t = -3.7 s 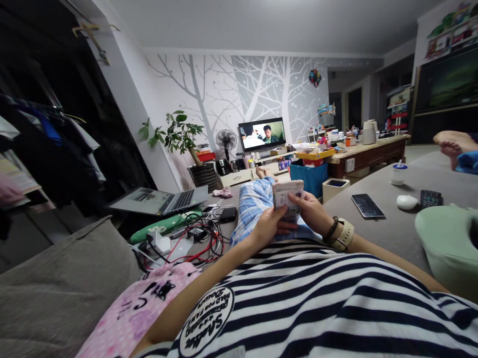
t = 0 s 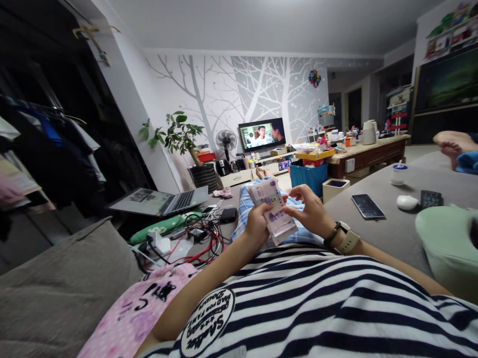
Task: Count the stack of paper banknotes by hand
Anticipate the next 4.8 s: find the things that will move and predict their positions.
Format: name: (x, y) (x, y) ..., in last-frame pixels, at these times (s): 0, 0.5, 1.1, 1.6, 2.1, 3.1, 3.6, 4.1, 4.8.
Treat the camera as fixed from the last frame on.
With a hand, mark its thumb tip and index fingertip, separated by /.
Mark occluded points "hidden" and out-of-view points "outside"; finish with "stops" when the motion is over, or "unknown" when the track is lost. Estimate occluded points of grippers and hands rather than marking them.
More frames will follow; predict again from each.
stack of pale purple banknotes: (274, 210) (288, 203) (290, 200) (295, 202) (292, 203) (284, 202) (281, 203) stops
right hand: (283, 211)/(288, 199) (291, 201)/(287, 197) (293, 205)/(291, 201) (296, 200)/(291, 202) (293, 198)/(288, 202) (296, 193)/(285, 201) (291, 197)/(297, 202) (292, 199)/(299, 205) (293, 203)/(292, 206)

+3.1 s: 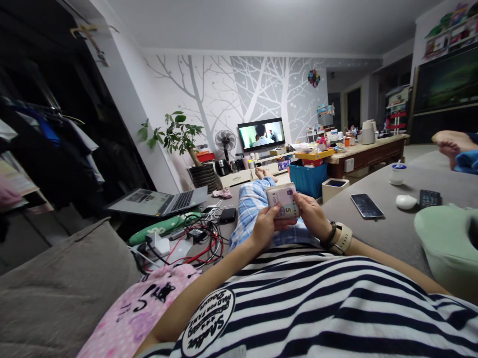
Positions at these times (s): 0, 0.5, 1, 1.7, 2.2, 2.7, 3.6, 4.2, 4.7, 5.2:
left hand: (280, 204)/(288, 206) (279, 205)/(284, 202) (276, 203)/(282, 202) (270, 204)/(280, 201) (274, 204)/(281, 200) (279, 206)/(282, 199) (274, 202)/(282, 197) (273, 201)/(282, 197) (278, 203)/(283, 197) (280, 204)/(283, 197)
right hand: (294, 194)/(284, 202) (290, 198)/(296, 203) (291, 199)/(298, 205) (291, 203)/(291, 206) (295, 200)/(291, 206) (291, 199)/(297, 206) (291, 202)/(293, 207) (293, 202)/(293, 208) (290, 199)/(296, 207) (292, 198)/(297, 207)

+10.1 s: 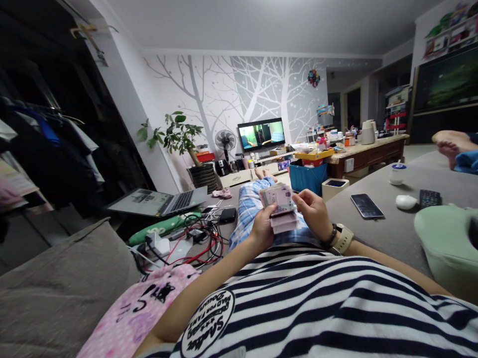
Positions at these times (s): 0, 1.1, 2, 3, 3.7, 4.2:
right hand: (294, 197)/(298, 207) (294, 200)/(295, 208) (295, 200)/(292, 208) (286, 204)/(289, 192) (292, 198)/(297, 206) (291, 202)/(291, 203)

